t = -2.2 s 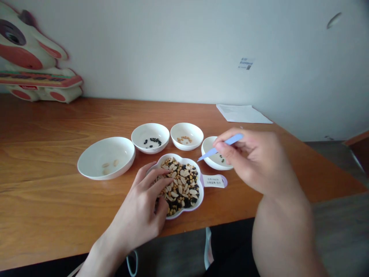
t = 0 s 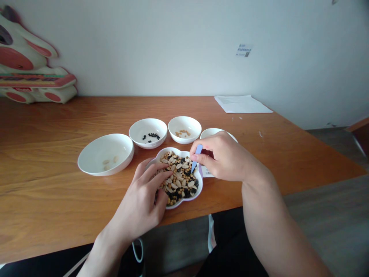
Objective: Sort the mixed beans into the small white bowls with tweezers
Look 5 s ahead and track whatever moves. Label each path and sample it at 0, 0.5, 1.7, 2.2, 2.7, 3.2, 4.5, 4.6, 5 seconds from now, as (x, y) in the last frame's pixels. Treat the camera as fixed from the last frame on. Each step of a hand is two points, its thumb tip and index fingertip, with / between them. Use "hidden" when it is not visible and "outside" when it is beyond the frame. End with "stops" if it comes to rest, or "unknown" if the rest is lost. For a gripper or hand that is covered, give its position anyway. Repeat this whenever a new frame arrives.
lavender-blue tweezers: (196, 158) (200, 150) (196, 159) (197, 158) (195, 160) stops
right hand: (193, 155)/(193, 162) (198, 148)/(198, 156) (194, 157)/(192, 163) (194, 156)/(193, 162) (192, 158)/(191, 164) stops

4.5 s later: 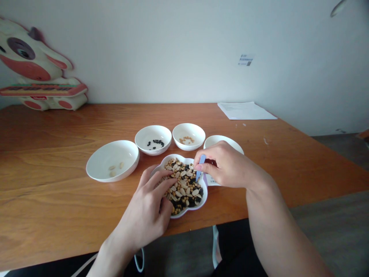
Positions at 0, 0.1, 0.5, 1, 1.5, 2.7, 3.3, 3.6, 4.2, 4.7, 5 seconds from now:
lavender-blue tweezers: (200, 168) (200, 168) (199, 168) (200, 167) (198, 168) (216, 147) (237, 134) (205, 167) (198, 168) (197, 181) (191, 175)
right hand: (196, 166)/(196, 171) (197, 166)/(196, 171) (197, 166)/(196, 172) (198, 164)/(196, 170) (196, 166)/(195, 172) (213, 144)/(212, 151) (236, 131)/(233, 135) (202, 165)/(202, 171) (194, 166)/(196, 172) (193, 183)/(195, 190) (188, 178)/(189, 187)

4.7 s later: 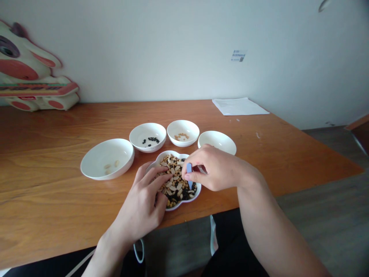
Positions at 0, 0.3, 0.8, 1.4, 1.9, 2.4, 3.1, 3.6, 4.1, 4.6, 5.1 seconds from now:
lavender-blue tweezers: (190, 175) (185, 169) (184, 169) (188, 168) (190, 161) (188, 164) (186, 162) (186, 161) (233, 127) (233, 128) (182, 166)
right hand: (186, 176)/(189, 183) (181, 172)/(182, 180) (182, 172)/(180, 177) (185, 172)/(191, 176) (187, 165)/(193, 171) (186, 168)/(194, 174) (183, 164)/(194, 171) (183, 163)/(192, 171) (227, 131)/(229, 140) (227, 131)/(235, 141) (179, 170)/(189, 177)

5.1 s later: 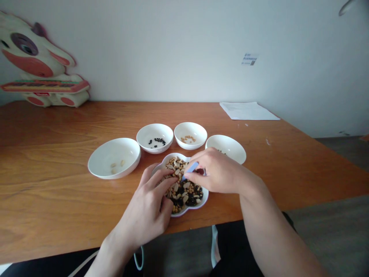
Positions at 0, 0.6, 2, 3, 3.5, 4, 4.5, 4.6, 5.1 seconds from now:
lavender-blue tweezers: (190, 171) (191, 168) (183, 167) (175, 171) (177, 170) (185, 162) (238, 137) (238, 138) (203, 164)
left hand: (166, 196)/(183, 181) (164, 193)/(180, 177) (154, 179)/(162, 164) stops
right hand: (187, 175)/(197, 182) (186, 172)/(191, 181) (180, 168)/(180, 177) (172, 174)/(170, 177) (173, 172)/(172, 177) (182, 164)/(183, 172) (234, 139)/(241, 152) (233, 140)/(241, 153) (200, 167)/(208, 179)

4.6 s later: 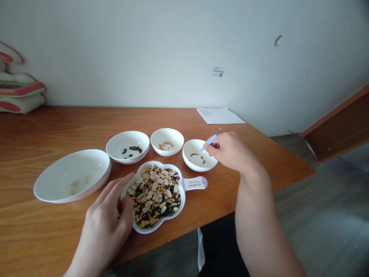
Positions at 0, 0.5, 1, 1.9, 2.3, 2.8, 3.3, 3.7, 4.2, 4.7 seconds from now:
lavender-blue tweezers: (209, 142) (176, 172) (159, 175) (154, 190) (151, 194) (150, 197) (150, 196) (150, 196) (203, 145) (208, 139)
right hand: (205, 144)/(213, 156) (172, 175)/(181, 186) (158, 176)/(169, 186) (150, 193)/(151, 202) (148, 199)/(149, 207) (146, 202)/(151, 208) (146, 200)/(153, 208) (145, 202)/(148, 208) (197, 146)/(202, 158) (207, 141)/(217, 151)

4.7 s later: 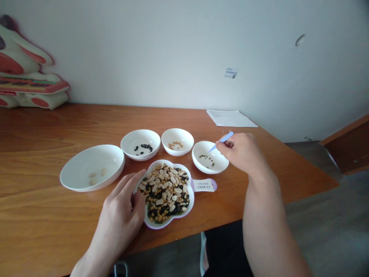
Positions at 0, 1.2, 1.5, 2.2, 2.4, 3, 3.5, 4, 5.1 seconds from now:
lavender-blue tweezers: (221, 142) (162, 191) (161, 191) (160, 193) (160, 192) (215, 145) (218, 142) (207, 146) (161, 190)
right hand: (219, 143)/(230, 154) (158, 197)/(156, 202) (157, 198)/(157, 204) (156, 198)/(160, 207) (157, 196)/(159, 204) (210, 146)/(216, 160) (214, 144)/(220, 155) (202, 148)/(207, 160) (157, 195)/(160, 201)

